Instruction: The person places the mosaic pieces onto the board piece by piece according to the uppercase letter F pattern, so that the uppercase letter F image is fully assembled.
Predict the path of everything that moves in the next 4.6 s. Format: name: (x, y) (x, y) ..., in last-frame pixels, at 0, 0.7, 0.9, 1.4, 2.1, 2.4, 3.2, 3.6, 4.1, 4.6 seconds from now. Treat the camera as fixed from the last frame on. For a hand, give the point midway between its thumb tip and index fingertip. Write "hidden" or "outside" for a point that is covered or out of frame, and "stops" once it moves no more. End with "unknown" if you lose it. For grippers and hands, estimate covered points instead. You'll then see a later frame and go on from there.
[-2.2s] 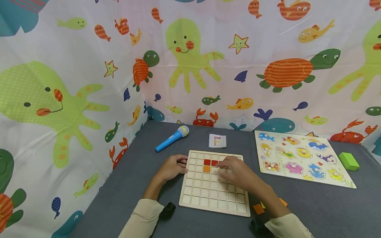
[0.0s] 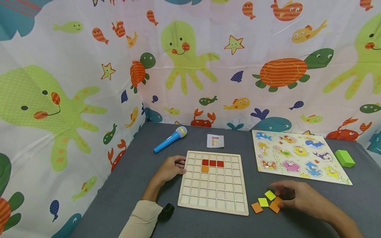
orange square mosaic tile: (277, 202) (281, 201) (281, 201) (281, 196) (269, 188) (259, 186) (238, 181) (229, 180) (217, 178) (209, 175)
right hand: (272, 193) (275, 195) (277, 196) (279, 194) (266, 187) (257, 186) (236, 181) (227, 180) (218, 178) (209, 174)

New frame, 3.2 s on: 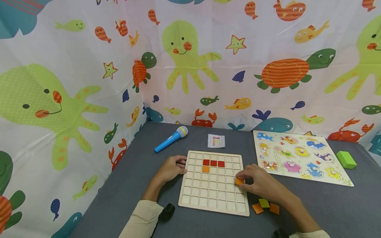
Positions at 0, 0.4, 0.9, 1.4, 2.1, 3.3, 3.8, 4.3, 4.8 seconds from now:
orange square mosaic tile: (239, 181) (230, 180) (218, 178) (210, 175) (206, 175) stops
right hand: (237, 181) (228, 180) (219, 178) (210, 174) (206, 175) (207, 173) (216, 174) (229, 177) (246, 180)

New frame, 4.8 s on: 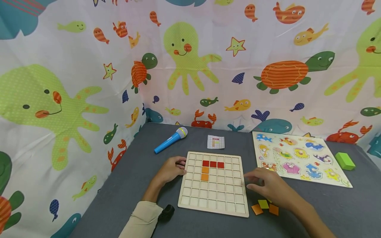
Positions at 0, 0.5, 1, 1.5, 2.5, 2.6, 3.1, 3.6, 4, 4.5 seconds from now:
orange square mosaic tile: (274, 210) (274, 210) (274, 210) (274, 210) (275, 208) (275, 208) (275, 207) (269, 200) (260, 196) (246, 192)
right hand: (245, 181) (256, 186) (265, 193) (268, 200) (272, 206) (273, 206) (273, 204) (267, 199) (259, 195) (244, 191)

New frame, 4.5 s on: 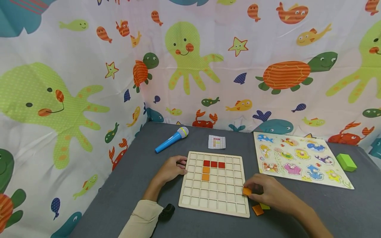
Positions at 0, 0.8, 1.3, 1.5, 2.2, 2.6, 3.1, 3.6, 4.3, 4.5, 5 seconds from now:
orange square mosaic tile: (247, 192) (226, 188) (214, 187) (211, 186) (205, 184) stops
right hand: (245, 191) (225, 186) (215, 186) (211, 185) (205, 184) (205, 185) (211, 186) (223, 189) (241, 193) (244, 195) (253, 199)

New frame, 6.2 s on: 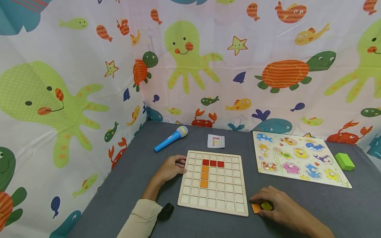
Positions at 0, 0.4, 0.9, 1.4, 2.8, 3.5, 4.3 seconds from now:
orange square mosaic tile: (257, 208) (257, 208) (256, 207) (248, 202) (213, 190) (203, 191) (203, 192)
right hand: (252, 206) (254, 207) (252, 206) (245, 200) (212, 189) (204, 190) (206, 191)

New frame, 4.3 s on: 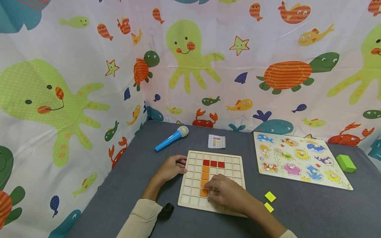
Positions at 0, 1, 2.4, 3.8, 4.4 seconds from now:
yellow square mosaic tile: (270, 196) (270, 196) (270, 196) (273, 196) (265, 190)
right hand: (207, 192) (238, 190) (268, 193) (270, 195) (262, 190)

